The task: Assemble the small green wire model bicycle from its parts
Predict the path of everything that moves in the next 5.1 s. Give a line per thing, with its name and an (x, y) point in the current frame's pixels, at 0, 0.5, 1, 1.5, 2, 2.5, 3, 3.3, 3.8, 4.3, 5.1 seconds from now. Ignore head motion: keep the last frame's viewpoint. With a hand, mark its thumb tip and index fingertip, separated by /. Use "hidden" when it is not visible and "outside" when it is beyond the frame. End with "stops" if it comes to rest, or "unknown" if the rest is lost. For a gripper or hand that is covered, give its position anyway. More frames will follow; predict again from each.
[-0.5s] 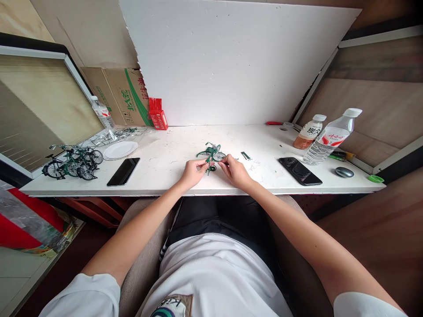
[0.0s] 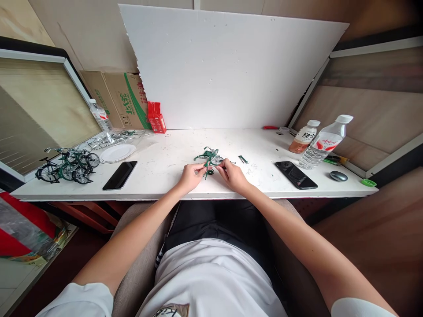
left hand: (211, 168)/(213, 167) (210, 168)/(213, 166) (208, 163)/(207, 161) (206, 162)/(206, 159) (204, 162)/(201, 157) (203, 163)/(201, 158) (203, 163)/(202, 158) (202, 163)/(201, 159) (203, 164)/(201, 159) (209, 163)/(207, 157) (215, 171)/(209, 166)
right hand: (217, 167)/(221, 169) (217, 167)/(221, 169) (229, 155)/(230, 161) (237, 161)/(239, 164) (216, 171)/(213, 169) (214, 176)/(208, 173) (212, 175)/(210, 176) (214, 174)/(210, 173) (222, 168)/(215, 168) (222, 161)/(222, 159) (218, 161)/(222, 159)

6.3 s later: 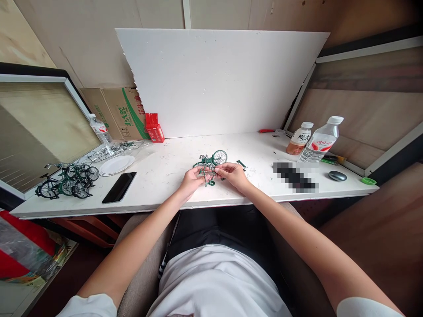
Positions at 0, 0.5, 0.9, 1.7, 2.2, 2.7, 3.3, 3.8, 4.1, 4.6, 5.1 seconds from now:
left hand: (211, 176)/(208, 170) (212, 175)/(208, 170) (212, 175)/(208, 170) (208, 169)/(201, 167) (213, 178)/(212, 178) (212, 177)/(212, 178) (214, 177)/(212, 178) (214, 176)/(209, 173) (216, 181)/(211, 172) (216, 181)/(215, 176) (216, 181)/(215, 180)
right hand: (216, 170)/(215, 169) (217, 168)/(219, 168) (215, 169)/(216, 171) (219, 163)/(219, 168) (217, 166)/(218, 171) (216, 168)/(217, 172) (216, 169)/(216, 174) (215, 170)/(215, 174) (214, 174)/(212, 179) (214, 172)/(215, 178) (213, 172)/(216, 176)

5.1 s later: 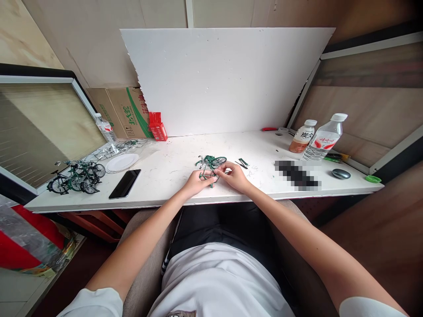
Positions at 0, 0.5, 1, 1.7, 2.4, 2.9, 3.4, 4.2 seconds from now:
small thin screwdriver: hidden (227, 165) (227, 165) (221, 169) stops
left hand: (219, 178)/(217, 177) (218, 176)/(215, 174) (216, 174)/(212, 171) (212, 172)/(208, 168) stops
right hand: (216, 169)/(219, 174) (234, 160)/(235, 165) (240, 162)/(240, 164) (218, 170)/(216, 170) stops

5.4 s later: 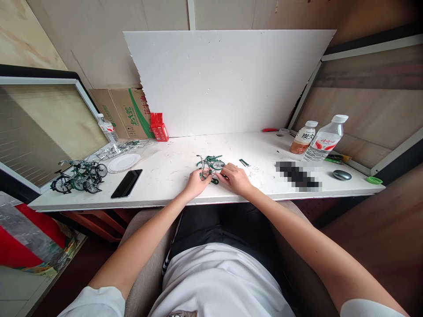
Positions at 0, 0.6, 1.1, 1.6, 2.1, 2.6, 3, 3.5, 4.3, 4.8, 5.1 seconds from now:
right hand: (217, 173)/(224, 179) (218, 174)/(221, 175) (218, 172)/(222, 176) (218, 175)/(221, 177) (217, 174)/(222, 178) (219, 177)/(220, 175) (218, 175)/(219, 175) (218, 174)/(220, 176) (218, 174)/(223, 178) (218, 174)/(220, 171) (217, 175)/(220, 175)

